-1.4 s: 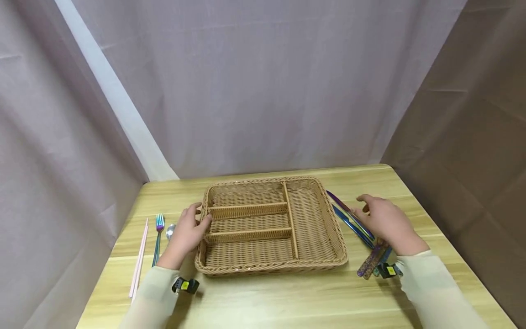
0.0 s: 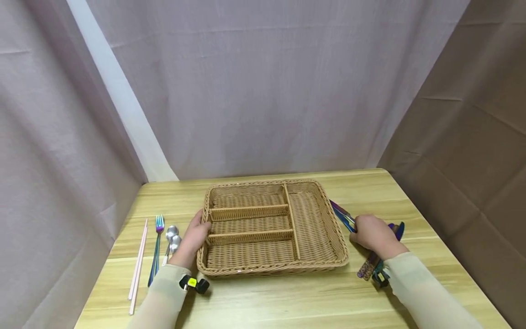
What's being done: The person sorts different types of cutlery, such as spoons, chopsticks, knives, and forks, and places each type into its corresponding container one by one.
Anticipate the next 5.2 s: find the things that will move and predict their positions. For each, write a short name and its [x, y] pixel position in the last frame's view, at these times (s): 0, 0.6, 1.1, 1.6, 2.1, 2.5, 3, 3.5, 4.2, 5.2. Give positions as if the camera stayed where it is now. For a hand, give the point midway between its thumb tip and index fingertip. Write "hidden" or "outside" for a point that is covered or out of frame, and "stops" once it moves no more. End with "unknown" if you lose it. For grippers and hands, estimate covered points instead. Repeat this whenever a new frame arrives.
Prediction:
blue steak knife: [350, 227] [350, 226] [347, 210] [319, 210] [307, 220] [305, 223] [302, 230] stops
right hand: [364, 234] [365, 234] [360, 217] [334, 218] [319, 227] [318, 229] [316, 234] [319, 223] [354, 207] [366, 226]

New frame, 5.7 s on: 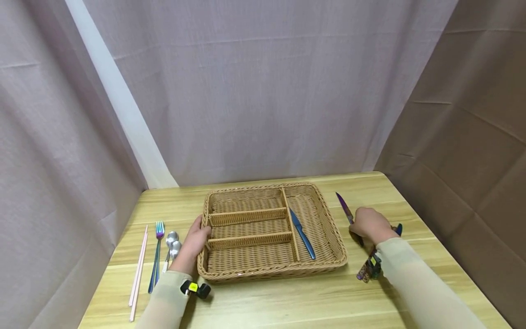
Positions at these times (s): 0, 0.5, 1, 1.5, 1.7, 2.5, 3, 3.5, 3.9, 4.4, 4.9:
purple iridescent steak knife: [351, 219] [351, 220] [351, 221] [345, 214] [345, 208] [324, 207] [312, 216] [306, 223] [305, 225] stops
right hand: [364, 228] [361, 229] [360, 228] [356, 220] [357, 215] [338, 216] [326, 224] [318, 230] stops

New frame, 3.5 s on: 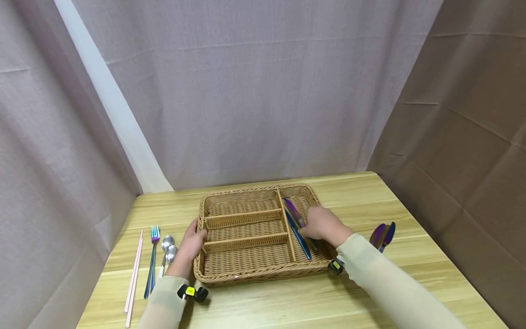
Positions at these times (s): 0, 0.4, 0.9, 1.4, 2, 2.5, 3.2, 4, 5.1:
blue knife with ornate handle: [385, 242] [385, 242] [385, 242] [385, 242] [385, 242] [385, 242] [385, 242] [379, 252] [378, 245]
purple knife with ornate handle: [375, 238] [375, 238] [375, 238] [375, 238] [375, 238] [375, 238] [375, 238] [368, 251] [369, 251]
copper knife with ornate handle: [380, 240] [380, 240] [380, 240] [380, 240] [380, 240] [380, 240] [380, 240] [373, 254] [374, 252]
right hand: [314, 231] [314, 232] [314, 233] [314, 234] [314, 229] [328, 217] [369, 223] [384, 252] [381, 252]

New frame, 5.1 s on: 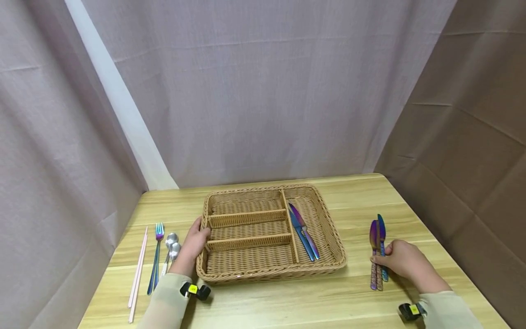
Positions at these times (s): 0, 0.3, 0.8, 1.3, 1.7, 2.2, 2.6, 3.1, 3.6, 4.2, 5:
blue knife with ornate handle: [383, 249] [383, 250] [383, 250] [383, 250] [388, 247] [384, 237] [372, 230] [353, 223] [334, 219] [321, 220] [315, 223]
copper knife with ornate handle: [379, 256] [380, 256] [380, 257] [379, 233] stops
right hand: [387, 256] [386, 255] [389, 259] [392, 259] [400, 255] [395, 245] [381, 239] [363, 230] [346, 224] [335, 225] [331, 230]

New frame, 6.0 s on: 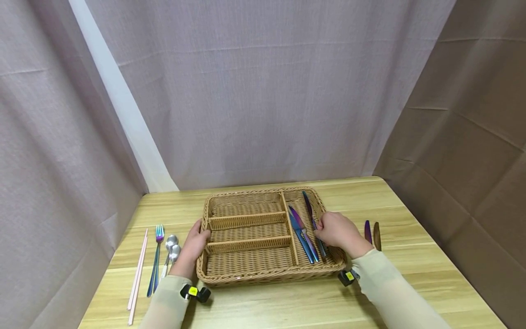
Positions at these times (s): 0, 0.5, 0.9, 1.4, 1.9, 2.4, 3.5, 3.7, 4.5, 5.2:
purple knife with ornate handle: [368, 233] [368, 233] [368, 233] [368, 233] [368, 233] [368, 255] [376, 258] [380, 258] [372, 241] [336, 213]
copper knife with ornate handle: [378, 238] [378, 238] [378, 238] [378, 238] [378, 238] [376, 259] [375, 262] [377, 247] stops
right hand: [330, 233] [332, 230] [331, 230] [337, 225] [366, 240] [375, 256] [386, 259] [389, 259] [382, 244] [347, 215]

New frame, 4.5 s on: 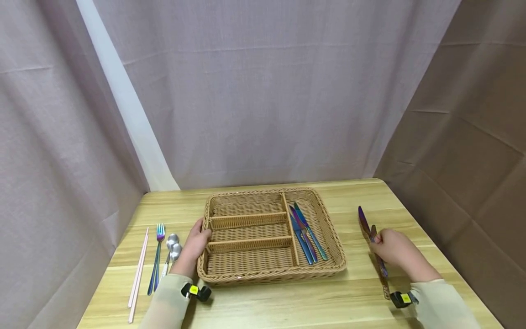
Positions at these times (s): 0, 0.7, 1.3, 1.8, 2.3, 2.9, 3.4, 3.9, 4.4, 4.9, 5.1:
purple knife with ornate handle: [373, 241] [338, 212] [318, 217] [314, 221] [312, 223] [312, 228] stops
right hand: [382, 245] [348, 216] [328, 219] [324, 223] [323, 225] [325, 226] [323, 223] [335, 218] [365, 227] [383, 252] [386, 261]

